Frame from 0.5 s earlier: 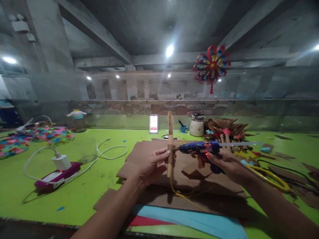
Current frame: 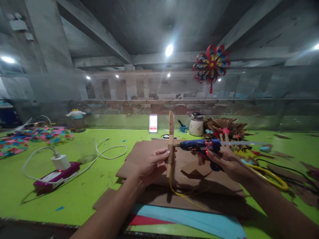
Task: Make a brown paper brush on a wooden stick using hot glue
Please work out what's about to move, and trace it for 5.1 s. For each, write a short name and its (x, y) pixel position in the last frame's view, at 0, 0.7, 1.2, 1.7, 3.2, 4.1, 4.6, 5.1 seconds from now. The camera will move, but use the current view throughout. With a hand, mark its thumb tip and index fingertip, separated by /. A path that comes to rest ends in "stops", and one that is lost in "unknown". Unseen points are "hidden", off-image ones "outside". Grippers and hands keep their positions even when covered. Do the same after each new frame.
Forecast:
brown paper brush with yellow string: (171, 145) (170, 145) (170, 145) (170, 145) (167, 143) (159, 136) (158, 137) (155, 135)
blue hot glue gun: (200, 146) (198, 153) (199, 150) (198, 155) (198, 157) (196, 160) (207, 162) (207, 162)
left hand: (172, 154)/(177, 150) (171, 154)/(176, 150) (172, 154)/(176, 151) (171, 153)/(174, 149) (168, 149)/(171, 147) (162, 146)/(165, 141) (164, 149)/(165, 141) (167, 151)/(166, 141)
right hand: (207, 153)/(204, 164) (205, 159)/(205, 171) (206, 158)/(206, 169) (205, 161)/(205, 172) (206, 164)/(204, 173) (203, 166)/(197, 159) (190, 157)/(185, 156) (168, 155)/(169, 155)

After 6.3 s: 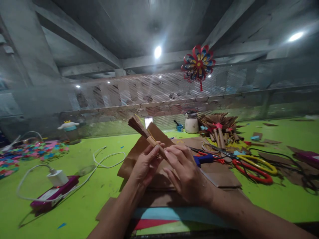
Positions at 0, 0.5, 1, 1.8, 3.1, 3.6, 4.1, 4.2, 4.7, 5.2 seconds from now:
brown paper brush with yellow string: (151, 139) (156, 144) (153, 141) (156, 141) (160, 136) (160, 136) (158, 144) (155, 143) (144, 143) (142, 141)
left hand: (158, 148)/(159, 143) (160, 148)/(162, 142) (158, 149)/(162, 141) (162, 151)/(167, 145) (159, 149)/(157, 155) (160, 149)/(162, 154) (164, 149)/(168, 148) (160, 148)/(165, 147) (147, 143)/(152, 141) (146, 143)/(150, 143)
right hand: (170, 168)/(162, 153) (183, 143)/(185, 147) (165, 162)/(165, 159) (167, 162)/(167, 172) (172, 156)/(167, 160) (173, 155)/(168, 160) (166, 167)/(164, 167) (165, 171)/(163, 169) (161, 176)/(159, 188) (156, 183)/(157, 199)

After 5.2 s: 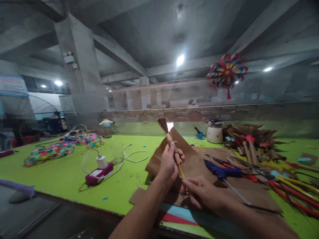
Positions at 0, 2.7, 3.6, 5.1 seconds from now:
brown paper brush with yellow string: (170, 141) hidden (137, 168) (137, 168)
small brown paper piece: hidden (219, 179) (219, 179) (213, 220)
right hand: (182, 180)/(182, 195) (285, 228)/(272, 213) (305, 238)/outside outside

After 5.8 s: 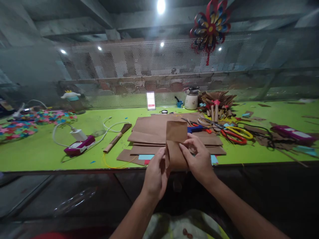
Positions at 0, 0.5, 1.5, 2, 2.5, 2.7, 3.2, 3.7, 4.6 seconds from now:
small brown paper piece: (177, 146) (174, 149) (177, 151) (168, 137) (164, 132) stops
left hand: (167, 151)/(173, 146) (173, 152)/(168, 151) (171, 154)/(175, 157) (163, 134)/(163, 141) (160, 133)/(159, 139) (160, 134)/(156, 133) (159, 146)/(165, 140) (157, 148)/(165, 142) (159, 149)/(164, 144)
right hand: (182, 146)/(183, 147) (181, 144)/(185, 135) (180, 148)/(177, 148) (177, 130)/(177, 133) (165, 149)/(162, 142) (166, 150)/(164, 140) (169, 151)/(164, 139) (170, 150)/(165, 144) (176, 150)/(172, 143)

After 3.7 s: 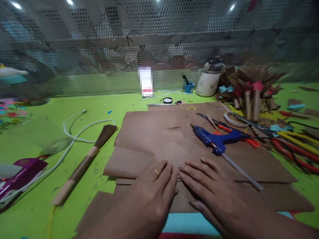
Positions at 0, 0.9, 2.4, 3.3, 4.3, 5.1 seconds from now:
small brown paper piece: (174, 149) (179, 154) (174, 150) (174, 164) (200, 126) (201, 137)
red-handled scissors: (284, 149) (284, 149) (284, 149) (284, 149) (277, 144) outside
left hand: (167, 196)/(182, 176) (172, 202)/(180, 182) (169, 154)/(160, 142) (163, 161)/(160, 164) (191, 129)/(193, 116) (192, 155)/(192, 123)
right hand: (194, 196)/(180, 177) (206, 198)/(195, 176) (191, 189)/(185, 185) (204, 188)/(199, 186) (299, 149)/(282, 130) outside/(304, 136)

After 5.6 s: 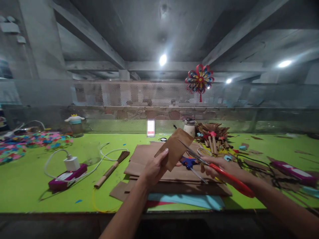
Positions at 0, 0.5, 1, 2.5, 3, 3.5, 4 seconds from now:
small brown paper piece: (175, 148) (176, 150) (176, 150) (179, 153) (178, 153) (178, 165) (177, 159)
red-handled scissors: (214, 167) (213, 168) (214, 169) (210, 169) (208, 169) (202, 153) (198, 159)
left hand: (169, 150)/(175, 146) (171, 151)/(178, 148) (169, 151)/(177, 147) (172, 153)/(180, 150) (172, 154)/(180, 151) (177, 162)/(183, 164) (170, 156)/(170, 157)
right hand: (203, 168)/(200, 170) (203, 168)/(202, 172) (204, 170)/(202, 174) (200, 170)/(196, 172) (195, 168)/(195, 170) (191, 155)/(192, 149) (184, 158)/(188, 146)

